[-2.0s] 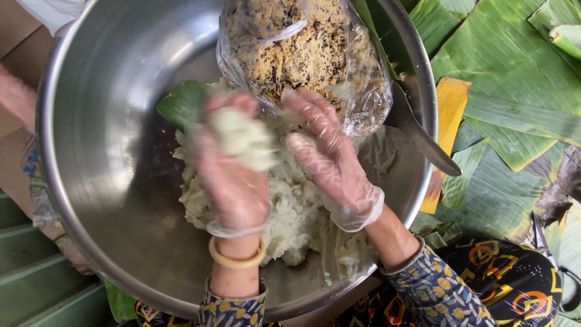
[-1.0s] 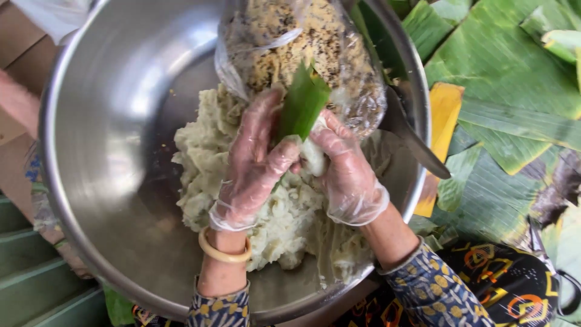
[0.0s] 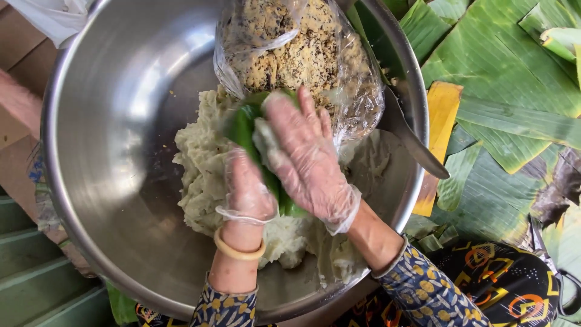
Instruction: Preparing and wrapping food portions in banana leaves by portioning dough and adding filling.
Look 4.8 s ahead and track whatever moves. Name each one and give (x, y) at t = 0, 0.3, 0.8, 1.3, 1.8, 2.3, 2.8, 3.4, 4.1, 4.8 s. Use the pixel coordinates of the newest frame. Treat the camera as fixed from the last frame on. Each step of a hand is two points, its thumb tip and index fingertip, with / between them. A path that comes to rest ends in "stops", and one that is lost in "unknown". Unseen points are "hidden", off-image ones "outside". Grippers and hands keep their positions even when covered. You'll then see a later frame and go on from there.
white dough portion: (266, 141) (255, 142) (282, 178) (257, 147) (268, 140) hidden hidden hidden hidden hidden
green banana leaf wrapper: (251, 141) (247, 133) (290, 179) (260, 132) (259, 125) (258, 155) (254, 151) (280, 150) hidden hidden
yellow banana leaf piece: (439, 138) (439, 138) (439, 138) (439, 138) (439, 138) (439, 138) (439, 138) (439, 138) (439, 138) (553, 92)
tan dried leaf piece: hidden hidden hidden hidden hidden hidden hidden (434, 106) (434, 106) (507, 77)
left hand: (239, 150)/(259, 128) (241, 141)/(262, 133) (272, 133)/(291, 171) (256, 110)/(266, 114) (243, 123)/(257, 102) (243, 116)/(262, 115) (240, 124)/(266, 137) (198, 137)/(239, 108) (227, 132)/(249, 111) (235, 133)/(249, 114)
right hand: (270, 161)/(268, 110) (270, 168)/(263, 121) (302, 123)/(301, 112) (267, 163)/(264, 107) (266, 151)/(267, 126) (260, 146)/(252, 155) (262, 182)/(253, 132) (304, 189)/(290, 164) outside (488, 165)/(485, 131)

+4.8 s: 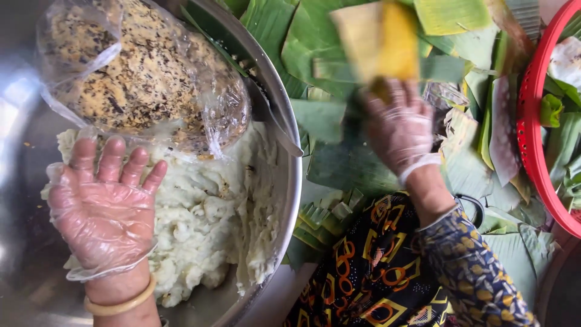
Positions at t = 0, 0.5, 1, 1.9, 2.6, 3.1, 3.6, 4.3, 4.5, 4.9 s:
yellow banana leaf piece: (398, 45) (470, 57) (470, 57) (470, 57) (470, 57) (470, 57) (470, 57) (470, 57) (470, 57) hidden
tan dried leaf piece: (357, 41) (449, 24) (449, 24) (449, 24) (449, 24) (449, 24) (449, 24) (449, 24) (449, 24) hidden
green banana leaf piece: hidden hidden hidden hidden (341, 109) (396, 211) (223, 167) (60, 209) (72, 183) (79, 208)
ribbed green banana leaf piece: hidden hidden hidden hidden (344, 104) (375, 190) (259, 151) (149, 183) (145, 180) (158, 175)
yellow-edged green banana leaf piece: hidden hidden hidden hidden hidden (461, 271) (316, 144) (200, 191) (188, 202) (210, 189)
left hand: (66, 171)/(91, 145) (77, 174)/(102, 145) (80, 173)/(99, 145) (92, 186)/(117, 154) (146, 193)/(160, 159) (306, 232)/(291, 146) (261, 193)/(257, 158) (155, 208)/(147, 177) (162, 192)/(145, 173) (110, 184)/(100, 161)
right hand: (369, 124)/(355, 95) (305, 153)/(297, 127) (394, 67)/(391, 47) outside (419, 120)/(399, 103) (441, 273)/(429, 249) (316, 175)/(311, 129) (159, 189)/(164, 144) (129, 194)/(140, 174) (141, 171)/(149, 156)

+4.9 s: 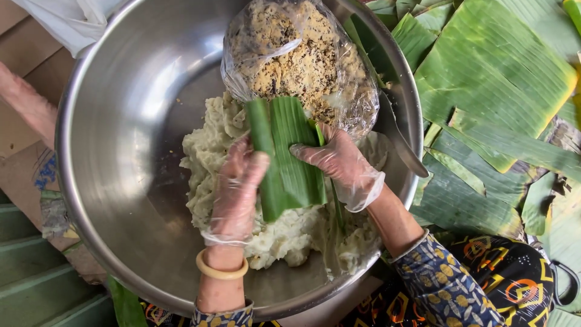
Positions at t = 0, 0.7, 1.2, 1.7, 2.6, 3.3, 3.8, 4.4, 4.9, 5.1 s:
green banana leaf piece: (264, 159) (289, 187) (251, 162) (254, 168) (251, 163) (218, 155) stops
ribbed green banana leaf piece: (296, 153) (304, 154) (303, 148) (302, 156) (301, 143) (260, 153) (245, 143) stops
yellow-edged green banana leaf piece: (330, 177) (333, 174) (329, 177) (331, 180) (328, 173) (273, 137) (291, 141) (275, 152) (240, 123) (242, 123)
left hand: (274, 148)/(247, 129) (279, 167)/(276, 160) (249, 160)/(247, 140) (271, 160)/(260, 141) (234, 160)/(222, 151) (232, 155)/(234, 136) (275, 164)/(274, 153) (282, 170)/(278, 167) (259, 146)/(256, 147) (265, 152)/(258, 145)
right hand: (284, 145)/(286, 135) (290, 156)/(288, 142) (288, 148)/(291, 134) (299, 156)/(294, 147) (298, 150)/(300, 138) (258, 155)/(255, 133) (282, 93)/(263, 113) (275, 108)/(246, 113) (276, 169)/(278, 151) (271, 169)/(270, 146)

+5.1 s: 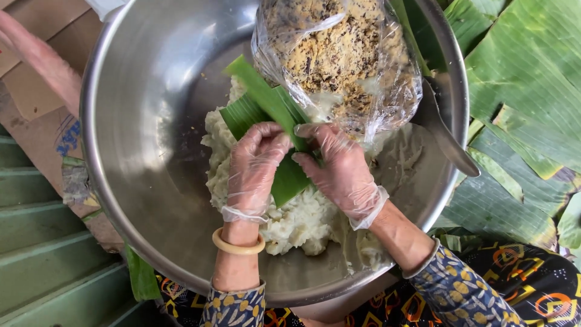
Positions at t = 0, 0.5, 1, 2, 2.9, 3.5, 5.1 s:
yellow-edged green banana leaf piece: (271, 104) (276, 90) (284, 87) (283, 102) (299, 130) (299, 130) (313, 135)
left hand: (292, 137)/(286, 130) (299, 144)/(288, 125) (304, 144)/(289, 124) (282, 142)/(280, 110) (287, 141)/(302, 118) (286, 140)/(300, 116) (261, 119)/(282, 102)
right hand: (297, 156)/(299, 131) (305, 151)/(298, 129) (300, 154)/(299, 136) (309, 151)/(308, 150) (294, 229)/(284, 205) (304, 272)/(316, 260) (280, 160)/(268, 131)

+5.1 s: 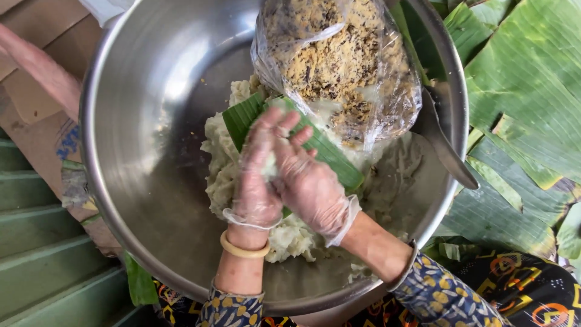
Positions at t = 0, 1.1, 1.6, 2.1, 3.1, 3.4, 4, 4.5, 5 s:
white dough portion: (270, 165) (251, 156) (277, 160) (276, 161) (299, 135) (303, 138) (306, 136) (308, 126) (299, 134)
pinch of speckled yellow filling: hidden hidden hidden hidden (387, 72) (314, 137) (305, 146) (313, 127) (298, 142)
left hand: (259, 132)/(281, 113) (255, 139)/(254, 128) (271, 139)/(278, 138) (268, 139)/(279, 134) (288, 123)/(300, 103) (276, 110)/(303, 101) (293, 117)/(297, 92) (283, 122)/(294, 89) (292, 110)/(293, 95)
right hand: (279, 169)/(267, 141) (342, 237)/(319, 219) (345, 74)/(350, 68) (352, 85)/(355, 61) (372, 76)/(363, 81) (334, 130)/(319, 123) (314, 130)/(306, 96) (308, 146)/(308, 107) (330, 141)/(315, 101)

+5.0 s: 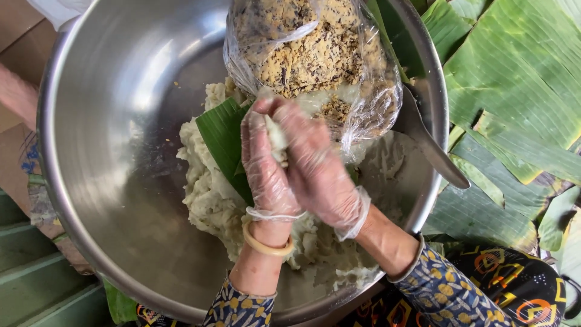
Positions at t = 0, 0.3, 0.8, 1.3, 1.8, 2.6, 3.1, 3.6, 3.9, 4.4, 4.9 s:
green banana leaf piece: (224, 141) (224, 141) (224, 141) (224, 141) (224, 141) (224, 141) (224, 141) (224, 141) (224, 141) (224, 141) (261, 161)
ribbed green banana leaf piece: (282, 181) (282, 181) (282, 181) (282, 181) (282, 181) (282, 181) (282, 181) (282, 181) (282, 181) (282, 181) (277, 165)
yellow-edged green banana leaf piece: (291, 152) (291, 152) (291, 152) (291, 152) (321, 175) (309, 134) (281, 130) (281, 127) (279, 127) (261, 107) (265, 114)
white dough portion: (277, 138) (264, 135) (272, 142) (287, 150) (357, 101) (391, 110) (313, 152) (323, 146) (332, 126) (276, 144) (276, 144)
pinch of speckled yellow filling: (275, 148) (265, 160) hidden hidden hidden hidden hidden hidden hidden hidden hidden
left hand: (267, 114)/(268, 98) (234, 118)/(250, 103) (275, 122)/(267, 107) (235, 126)/(284, 100) (316, 154)/(317, 139) (293, 140)/(295, 133) (283, 121)/(266, 101) (296, 141)/(282, 118) (268, 120)/(255, 126) (218, 125)/(202, 129) (230, 120)/(237, 121)
right hand: (311, 144)/(293, 103) (291, 155)/(279, 110) (286, 158)/(279, 137) (302, 195)/(308, 115) (388, 86)/(362, 71) (425, 84)/(398, 60) (299, 147)/(291, 130) (306, 146)/(304, 129) (318, 126)/(319, 102) (265, 153)/(264, 124) (270, 144)/(265, 119)

